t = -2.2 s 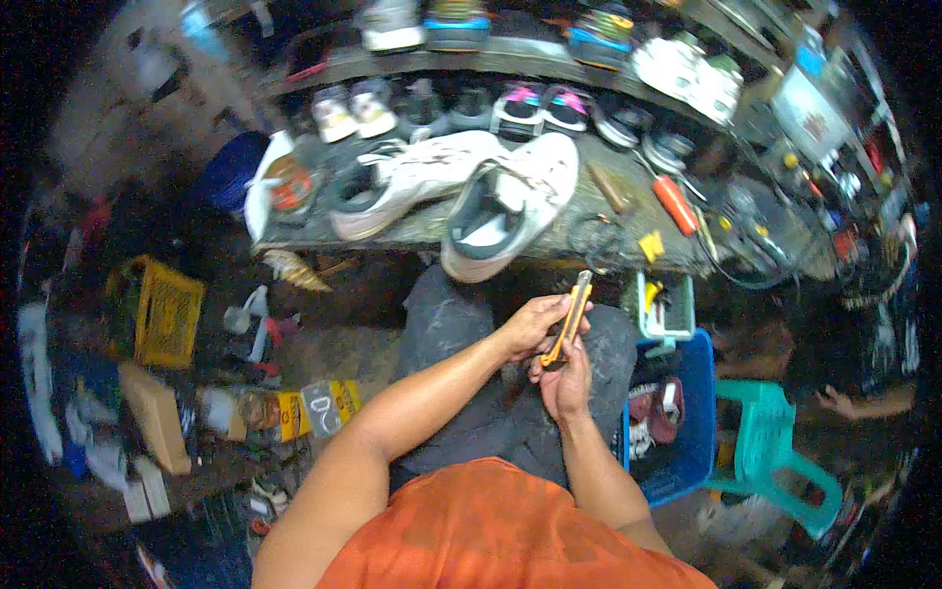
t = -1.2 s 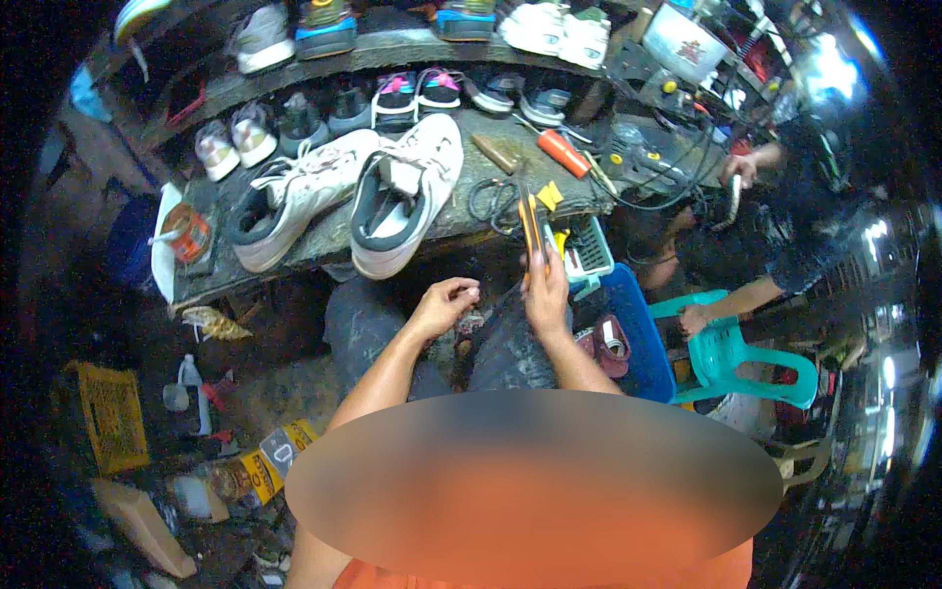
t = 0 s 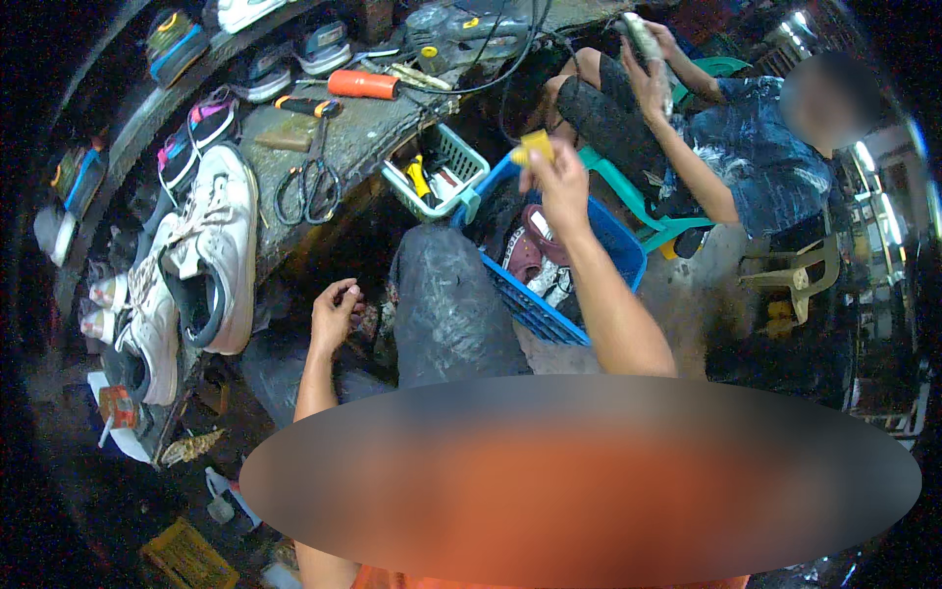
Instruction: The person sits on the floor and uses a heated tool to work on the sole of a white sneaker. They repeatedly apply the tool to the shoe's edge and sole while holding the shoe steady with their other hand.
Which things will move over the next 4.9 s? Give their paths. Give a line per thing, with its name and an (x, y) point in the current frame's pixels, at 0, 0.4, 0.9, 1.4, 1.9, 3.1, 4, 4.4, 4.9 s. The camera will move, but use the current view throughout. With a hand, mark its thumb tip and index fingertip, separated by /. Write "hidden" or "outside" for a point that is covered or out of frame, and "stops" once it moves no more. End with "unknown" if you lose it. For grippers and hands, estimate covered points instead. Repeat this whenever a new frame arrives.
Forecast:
small yellow piece: (533, 147) (479, 182) (481, 198) (451, 170) (468, 211) (452, 213) hidden hidden hidden
small pale green basket drawer: (434, 169) (434, 169) (432, 166) (414, 154) stops
left hand: (356, 287)/(354, 282) (364, 302)/(357, 296) (362, 303)/(357, 301) (366, 307)/(359, 299) (370, 301)/(362, 294) (361, 303)/(353, 297) (362, 287)/(360, 280) (359, 298)/(357, 311) (366, 299)/(365, 301)
right hand: (529, 153)/(529, 144) (473, 178)/(475, 175) (479, 196)/(480, 193) (450, 169)/(449, 166) (478, 205)/(468, 205) (460, 207)/(458, 203) (589, 158)/(577, 142) (363, 292)/(341, 261) (357, 273)/(360, 266)

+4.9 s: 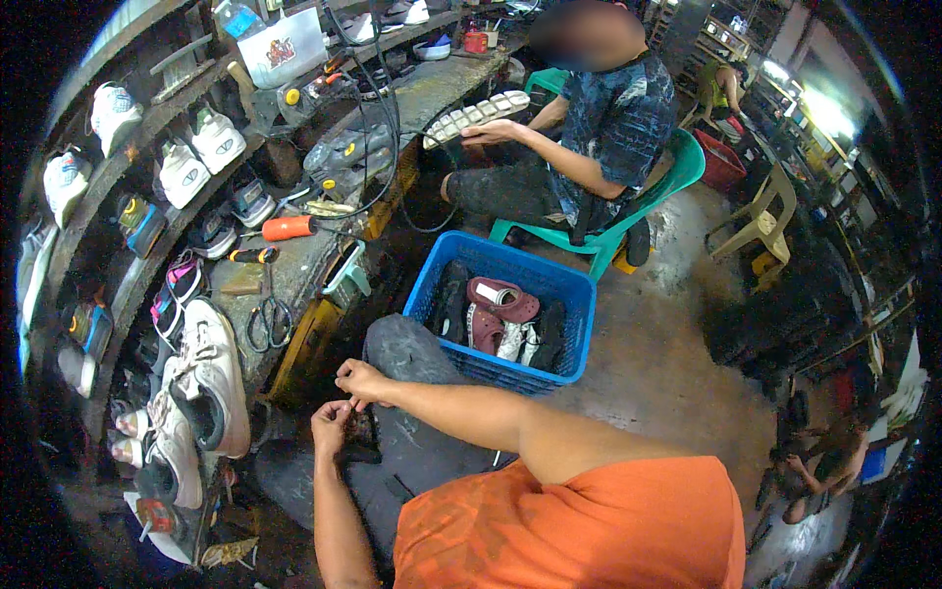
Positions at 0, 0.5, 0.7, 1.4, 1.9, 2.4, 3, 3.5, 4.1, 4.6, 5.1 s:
left hand: (348, 402)/(348, 404) (350, 408)/(344, 403) (349, 406)/(344, 400) (357, 413)/(349, 412) (363, 416)/(357, 421) (352, 411)/(347, 415) (359, 412)/(351, 419) stops
right hand: (335, 382)/(338, 376) (342, 390)/(335, 376) (345, 393)/(333, 377) (342, 396)/(333, 376) (350, 401)/(333, 380) stops

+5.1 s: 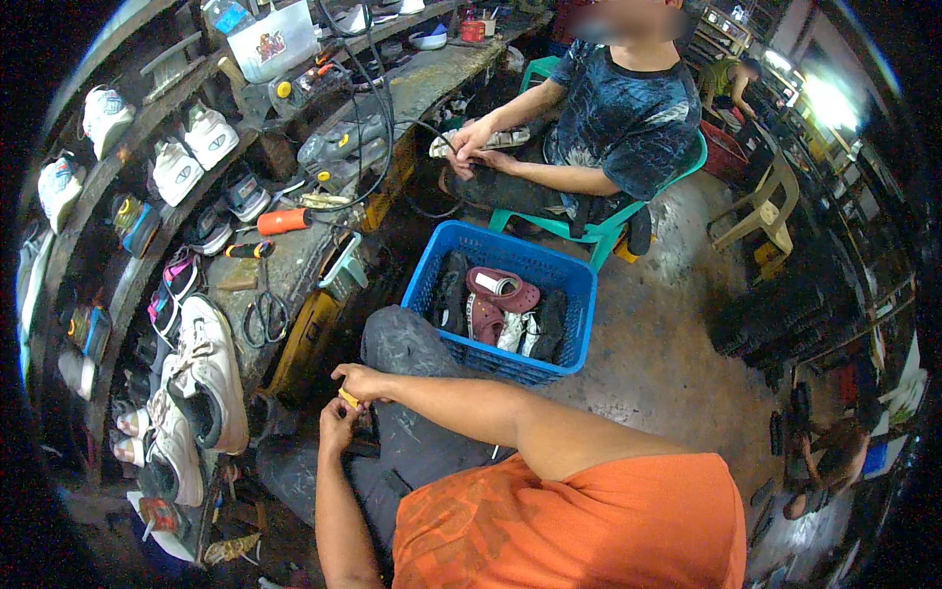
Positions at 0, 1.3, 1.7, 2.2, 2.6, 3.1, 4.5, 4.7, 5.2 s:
small yellow piece: (349, 398) (348, 396) (346, 393) (339, 390) (331, 385) stops
left hand: (359, 407)/(350, 412) (351, 405)/(345, 405) (349, 403)/(342, 395) (338, 393)/(337, 392) (327, 389)/(331, 389) (327, 391)/(332, 391) (316, 390)/(327, 386) (316, 390)/(328, 387) (328, 390)/(333, 387)
right hand: (348, 387)/(333, 376) (350, 387)/(334, 377) (345, 383)/(334, 372) (333, 384)/(321, 371) (333, 383)/(326, 370) (334, 397)/(335, 379) (340, 408)/(331, 387) (337, 404)/(328, 381) (334, 384)/(330, 376)

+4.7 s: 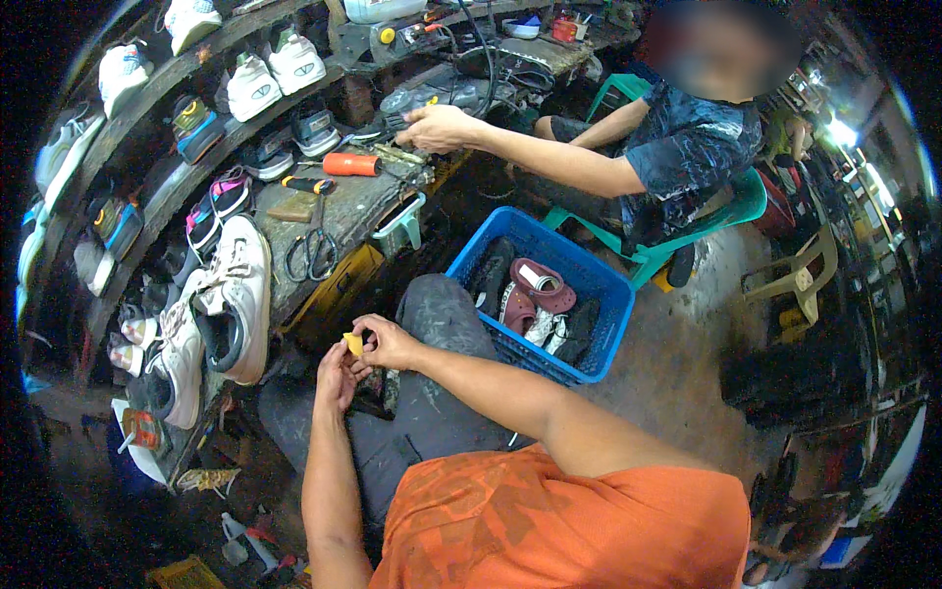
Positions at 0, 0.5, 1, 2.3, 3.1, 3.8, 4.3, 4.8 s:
orange-handled tool: (349, 165) (349, 165) (349, 165) (349, 165) (376, 187) (382, 444) (460, 372) (519, 354)
white sneaker: (238, 299) (238, 299) (238, 299) (238, 299) (238, 299) (238, 299) (253, 293) (283, 337)
left hand: (341, 340)/(354, 339) (353, 342)/(358, 341) (356, 340)/(362, 337) (367, 340)/(366, 334) (377, 342)/(371, 336) (341, 334)/(339, 325) (246, 227)/(220, 226) (268, 309)/(230, 255)
right hand: (359, 358)/(356, 333) (361, 337)/(358, 329) (366, 333)/(357, 328) (399, 151)/(400, 147) (375, 196)/(382, 190) (393, 474)/(363, 422) (475, 387)/(444, 334) (498, 346)/(497, 324)

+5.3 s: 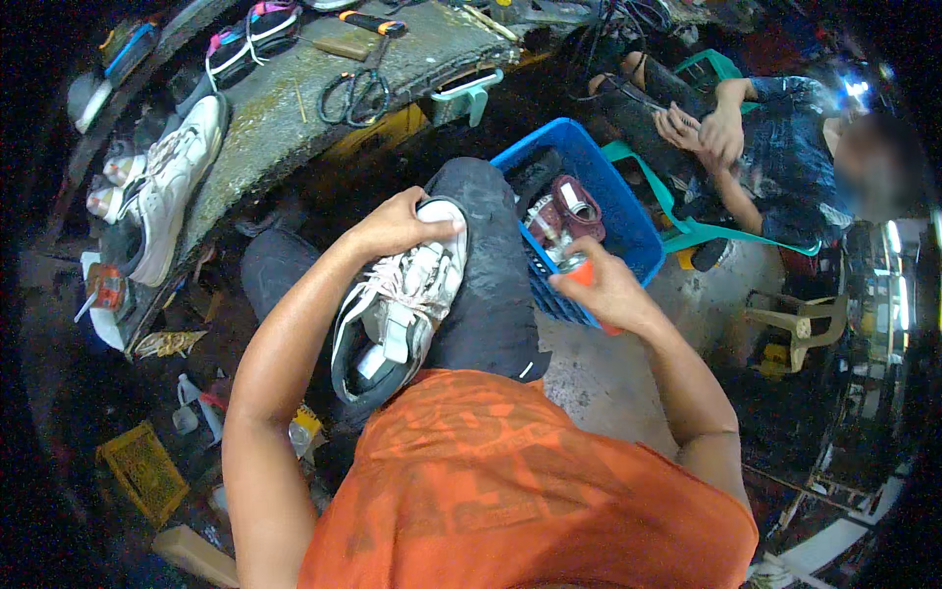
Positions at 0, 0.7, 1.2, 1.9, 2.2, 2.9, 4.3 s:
orange-handled tool: (580, 275) (506, 259) (500, 265) (501, 278) (500, 281) (500, 276) (500, 266)
left hand: (458, 233)/(429, 209) (436, 235)/(418, 202) (440, 231)/(419, 199) (435, 232)/(411, 198) (435, 232)/(410, 197) (436, 233)/(411, 199) (436, 236)/(417, 204)
right hand: (555, 281)/(571, 252) (489, 271)/(504, 241) (488, 272)/(502, 243) (486, 285)/(502, 249) (486, 286)/(502, 252) (485, 282)/(500, 246) (493, 273)/(492, 222)

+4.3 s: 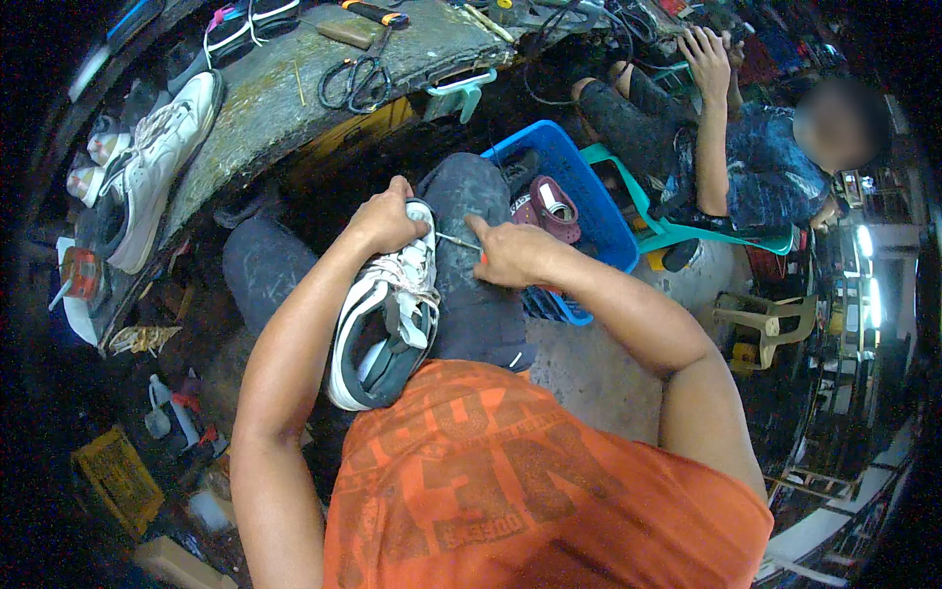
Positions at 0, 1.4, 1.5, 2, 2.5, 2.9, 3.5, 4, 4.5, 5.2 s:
orange-handled tool: (490, 258) (481, 251) (509, 245) (517, 269) (532, 254) (495, 257) (486, 248) (467, 250) (465, 244) (475, 236)
white sneaker: (387, 309) (389, 304) (378, 291) (386, 237) (422, 193) (435, 194) stops
left hand: (424, 229)/(405, 197) (424, 226)/(408, 196) (413, 210)/(400, 186) (344, 169)/(319, 156) (366, 169)/(349, 161) (380, 180)/(365, 167) (383, 182)/(366, 171) (382, 186)/(363, 174) (384, 200)/(363, 168) (384, 199)/(360, 167)
right hand: (482, 266)/(481, 216) (482, 261)/(482, 202) (479, 246)/(484, 185) (460, 246)/(455, 207) (469, 228)/(464, 182) (432, 241)/(441, 190) (422, 225)/(435, 177) (412, 227)/(425, 183) (412, 238)/(419, 185) (417, 229)/(414, 183)

